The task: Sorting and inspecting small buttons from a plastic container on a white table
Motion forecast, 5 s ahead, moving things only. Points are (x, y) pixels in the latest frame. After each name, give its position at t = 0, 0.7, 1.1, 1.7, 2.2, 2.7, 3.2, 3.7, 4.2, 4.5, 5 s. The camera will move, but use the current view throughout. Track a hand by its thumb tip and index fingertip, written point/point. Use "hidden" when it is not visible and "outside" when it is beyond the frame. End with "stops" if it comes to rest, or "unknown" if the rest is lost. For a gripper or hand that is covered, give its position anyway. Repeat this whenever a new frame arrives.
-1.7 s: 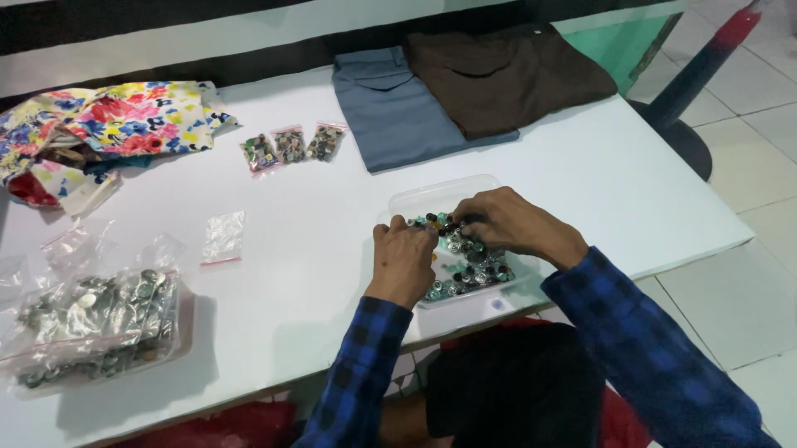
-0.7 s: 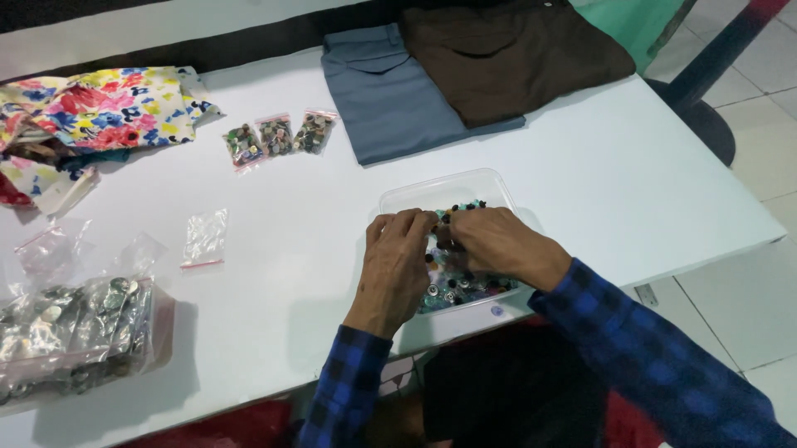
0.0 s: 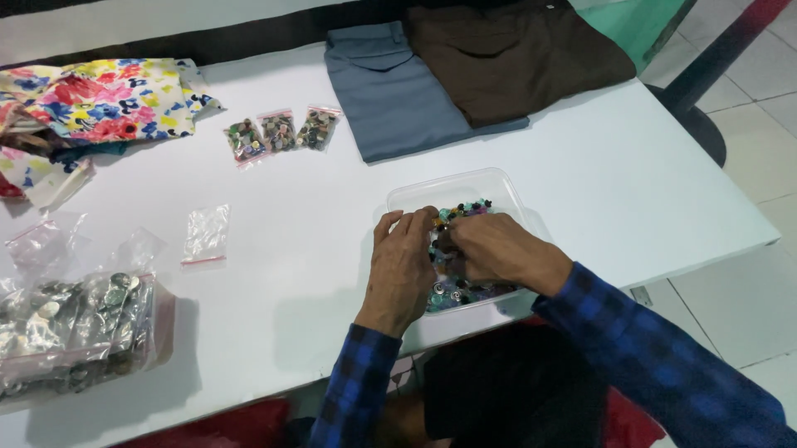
round metallic button: hidden hidden hidden hidden hidden (385, 249) (289, 292) stops
round metallic button: hidden hidden hidden hidden (444, 225) (391, 234) (304, 283) stops
left hand: (424, 238)/(441, 213) (448, 254)/(449, 245) (446, 248)/(450, 240) (422, 231)/(428, 218) (425, 234)/(434, 224) (371, 264)/(371, 260) (273, 303)/(271, 298) (282, 306)/(278, 291) (269, 305)/(256, 283) (360, 293)/(359, 278) (400, 267)/(417, 251)
right hand: (464, 260)/(456, 245) (453, 243)/(444, 252) (452, 255)/(430, 243) (443, 273)/(436, 258) (452, 231)/(439, 223) (389, 247)/(376, 234) (297, 293)/(292, 284) (294, 297)/(288, 282) (277, 329)/(265, 302) (429, 241)/(421, 229) (463, 244)/(453, 238)

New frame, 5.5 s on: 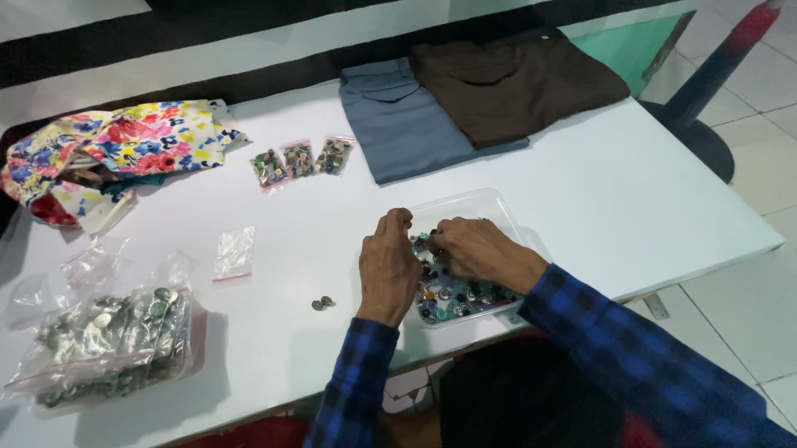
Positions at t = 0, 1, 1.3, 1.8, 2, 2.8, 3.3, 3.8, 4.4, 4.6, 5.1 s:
dark round button: hidden hidden hidden hidden hidden (429, 229) (366, 267) (306, 324) stops
dark round button: hidden hidden hidden hidden hidden (436, 228) (367, 261) (305, 324) stops
left hand: (399, 241)/(409, 220) (431, 246)/(434, 242) (430, 247)/(433, 245) (427, 247)/(430, 245) (427, 247)/(430, 245) (422, 247)/(432, 239) (359, 271)/(357, 271) (302, 331)/(298, 328) (301, 331)/(290, 314) (303, 330)/(298, 313) (305, 332)/(301, 319)
right hand: (455, 254)/(443, 251) (448, 233)/(439, 224) (445, 250)/(445, 244) (453, 255)/(451, 251) (456, 251)/(446, 249) (438, 235)/(429, 224) (372, 261)/(363, 255) (312, 325)/(302, 322) (312, 331)/(313, 308) (313, 332)/(312, 304) (310, 333)/(307, 307)

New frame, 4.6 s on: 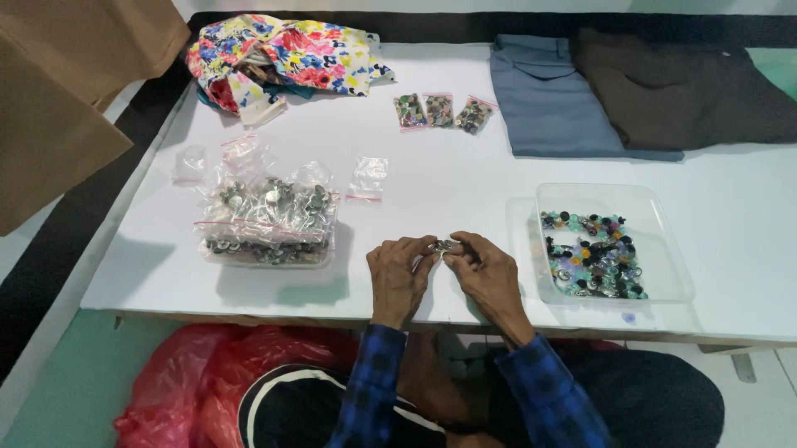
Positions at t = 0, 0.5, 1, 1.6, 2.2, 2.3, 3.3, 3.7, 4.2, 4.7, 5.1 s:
left hand: (438, 257)/(436, 241) (441, 259)/(440, 246) (440, 260)/(437, 248) (442, 260)/(437, 247) (439, 256)/(435, 245) (439, 255)/(435, 245) (462, 247)/(464, 234) (574, 248)/(586, 240) (556, 241)/(577, 231) stops
right hand: (448, 261)/(452, 237) (447, 260)/(449, 237) (447, 262)/(448, 240) (448, 260)/(452, 237) (447, 259)/(447, 241) (447, 258)/(448, 241) (534, 245)/(528, 233) (594, 256)/(571, 241) (576, 231)/(562, 224) (607, 234)/(604, 242) (582, 230)/(572, 227)

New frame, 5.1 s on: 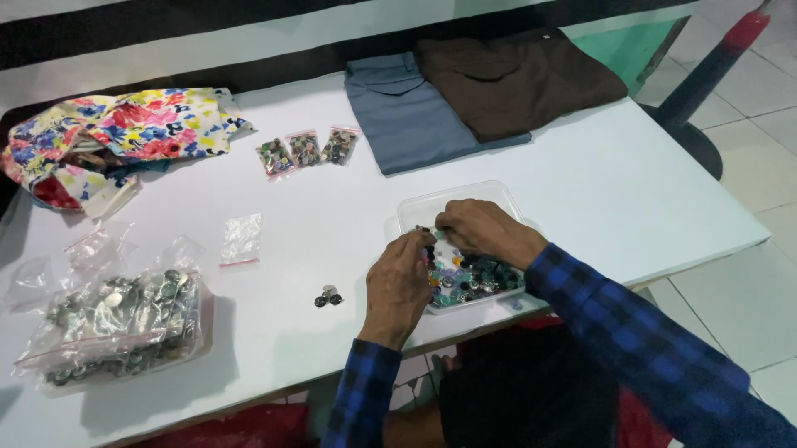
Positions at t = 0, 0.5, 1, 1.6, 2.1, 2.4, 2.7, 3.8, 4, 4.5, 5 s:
left hand: (418, 261)/(433, 242) (417, 258)/(435, 242) (410, 246)/(428, 220) (417, 243)/(435, 224) (422, 240)/(433, 220) (428, 243)/(433, 219) (430, 240)/(437, 227) (419, 237)/(428, 229) stops
right hand: (449, 235)/(442, 233) (440, 237)/(430, 231) (442, 219)/(430, 216) (450, 237)/(444, 235) (454, 234)/(454, 230) (451, 227)/(442, 227) (442, 226)/(434, 224) (460, 228)/(443, 233) (461, 232)/(443, 236) (472, 229)/(450, 226) (488, 213)/(471, 216)

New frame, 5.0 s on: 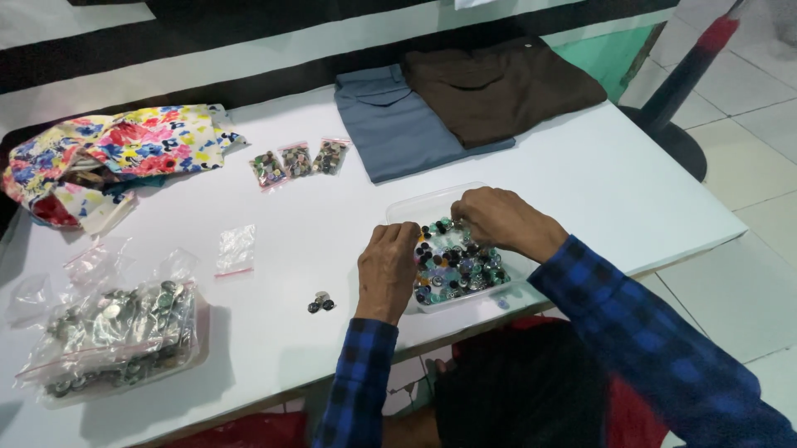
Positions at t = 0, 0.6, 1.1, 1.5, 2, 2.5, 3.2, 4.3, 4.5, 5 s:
small silver button: hidden hidden hidden (419, 229) (391, 243) (306, 314) stops
small silver button: hidden hidden hidden (428, 227) (397, 242) (315, 316) (321, 315) (321, 308) stops
left hand: (409, 241)/(417, 238) (415, 242)/(418, 240) (412, 243)/(417, 239) (415, 235)/(418, 231) (390, 246)/(391, 240) (308, 318)/(304, 314) (309, 322)/(298, 308) (311, 327)/(303, 310) stops
right hand: (473, 219)/(458, 222) (466, 241)/(464, 235) (462, 247)/(449, 227) (439, 223)/(426, 220) (405, 238)/(394, 235) (323, 314)/(316, 313) (326, 319)/(325, 297) stops

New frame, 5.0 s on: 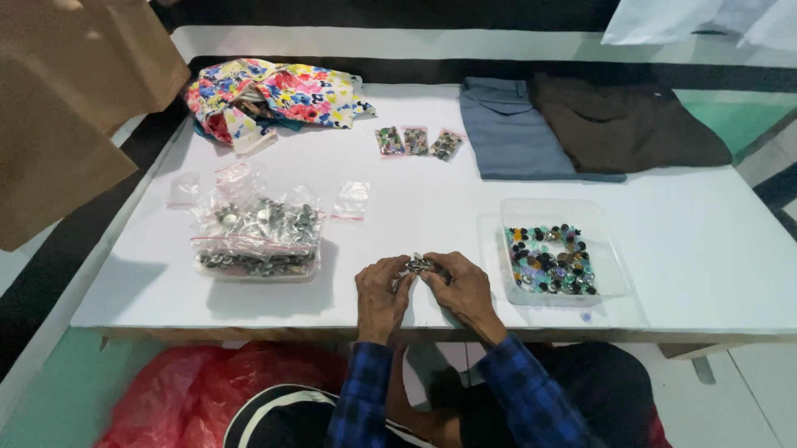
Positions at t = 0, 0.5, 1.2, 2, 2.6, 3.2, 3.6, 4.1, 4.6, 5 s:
left hand: (414, 277)/(410, 259) (418, 276)/(414, 258) (517, 259)/(533, 238) (516, 248)/(528, 231) (517, 246)/(532, 232) (523, 244)/(531, 234) (527, 244)/(538, 231) (521, 250)/(531, 242) (526, 234)/(531, 233) (527, 238)/(529, 236)
right hand: (426, 274)/(427, 255) (431, 268)/(433, 250) (575, 261)/(560, 253) (562, 228)/(547, 218) (549, 240)/(539, 235) (546, 237)/(531, 240) (553, 214)/(538, 213) (568, 249)/(559, 238) (567, 248)/(553, 244) (546, 242)/(543, 241)

